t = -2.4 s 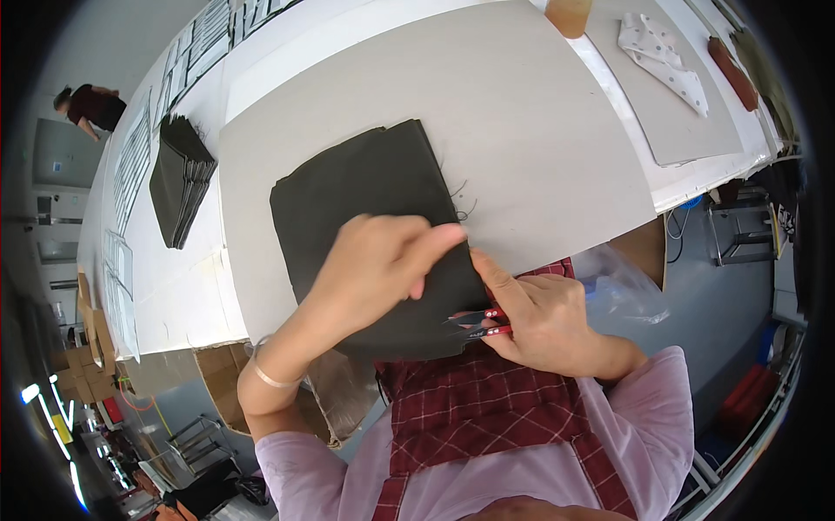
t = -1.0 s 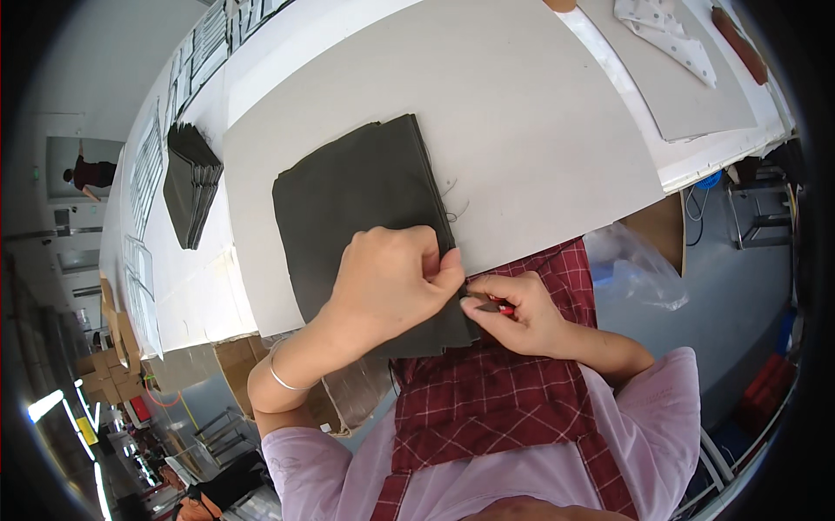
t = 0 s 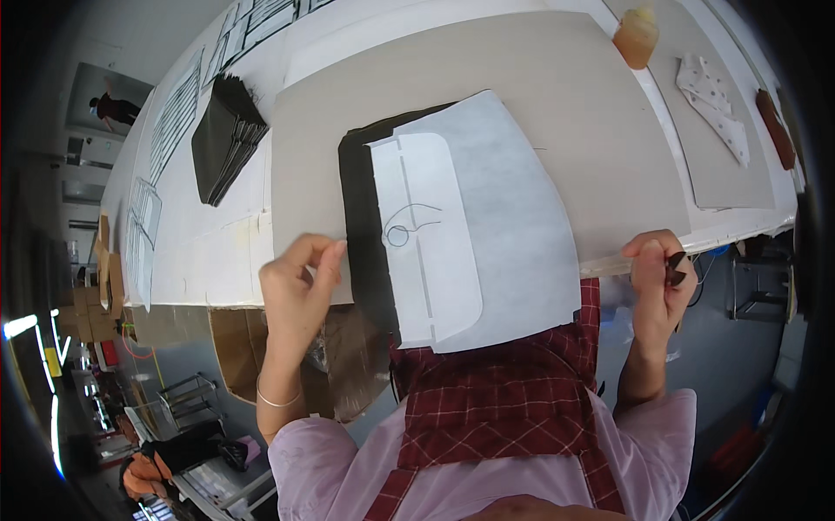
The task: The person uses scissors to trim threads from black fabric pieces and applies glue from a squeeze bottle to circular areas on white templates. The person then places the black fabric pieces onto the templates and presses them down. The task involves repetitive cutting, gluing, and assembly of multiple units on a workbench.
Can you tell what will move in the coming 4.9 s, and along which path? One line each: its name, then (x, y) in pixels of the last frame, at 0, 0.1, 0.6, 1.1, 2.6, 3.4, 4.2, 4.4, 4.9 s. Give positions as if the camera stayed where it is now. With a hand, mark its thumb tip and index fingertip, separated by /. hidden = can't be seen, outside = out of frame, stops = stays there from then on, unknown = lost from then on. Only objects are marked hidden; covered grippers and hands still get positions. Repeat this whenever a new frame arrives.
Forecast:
red-handled thread snips: (675, 268) (619, 271) (467, 306) (444, 309) (446, 312) (449, 312) (454, 309) (463, 260) (421, 193)
left hand: (342, 246)/(341, 253) (354, 229)/(349, 227) (356, 210)/(351, 194) (397, 211)/(395, 214) (387, 231)/(380, 224) (394, 232)/(383, 225) (373, 232)/(367, 224) (376, 218)/(372, 218) (382, 207)/(376, 211)
right hand: (645, 244)/(628, 253) (582, 246)/(583, 245) (478, 281)/(457, 257) (460, 279)/(429, 257) (455, 284)/(436, 263) (458, 290)/(436, 263) (461, 286)/(434, 263) (457, 272)/(450, 240) (416, 215)/(453, 195)

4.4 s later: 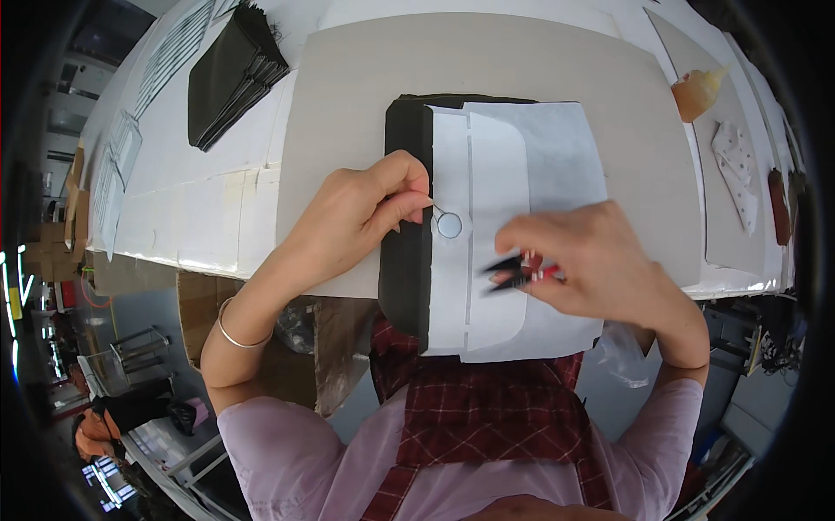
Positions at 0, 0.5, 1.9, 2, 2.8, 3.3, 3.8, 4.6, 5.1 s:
red-handled thread snips: (519, 271) (478, 184) (488, 171) (491, 169) (487, 166) (630, 108) outside (542, 30) (528, 122)
black fabric piece with white backing: (515, 221) (515, 221) (515, 221) (515, 221) (515, 221) (520, 217) (404, 104) (384, 50) (375, 49)
stack of black fabric pieces: (407, 254) (407, 254) (407, 254) (407, 254) (407, 254) (407, 254) (407, 254) (407, 254) (511, 214)
left hand: (421, 200)/(415, 198) (432, 189)/(423, 192) (428, 184)/(417, 189) (428, 182)/(417, 188) (365, 210)/(362, 212) (339, 262)/(332, 246) (315, 88)/(317, 104) (363, 39)/(349, 11) (420, 61)/(408, 33)
right hand: (509, 282)/(510, 246) (470, 208)/(510, 196) (454, 193)/(515, 195) (455, 192)/(515, 194) (469, 182)/(522, 179) (572, 116)/(622, 111) outside/(516, 5) (526, 39)/(530, 22) (508, 132)/(507, 98)

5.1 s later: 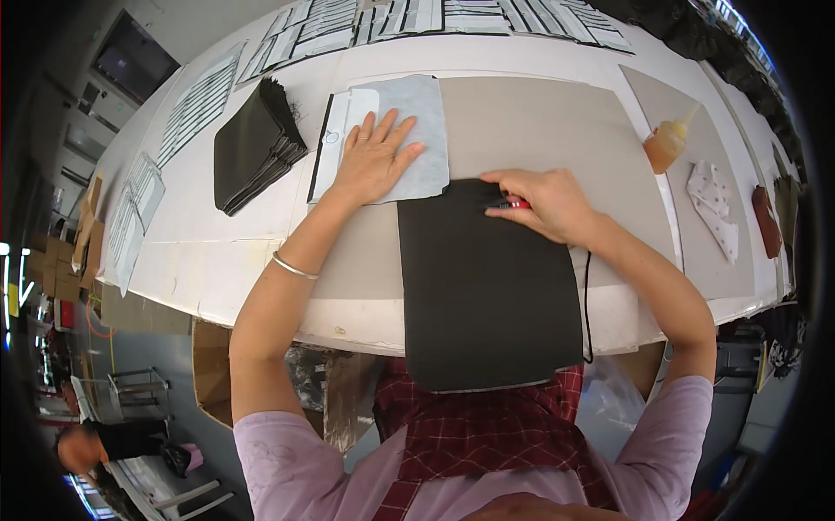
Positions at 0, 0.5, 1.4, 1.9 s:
red-handled thread snips: (510, 202) (525, 180) (652, 289) (610, 304)
black fabric piece with white backing: (381, 139) (393, 133) (420, 120) (420, 120)
stack of black fabric pieces: (491, 284) (501, 269) (502, 300) (502, 300)
large gray cardboard mat: (480, 163) (503, 162) (545, 163) (545, 163)
right hand: (493, 213)/(492, 181) (505, 190)/(507, 168) (640, 297)/(648, 282) (601, 312)/(617, 308)

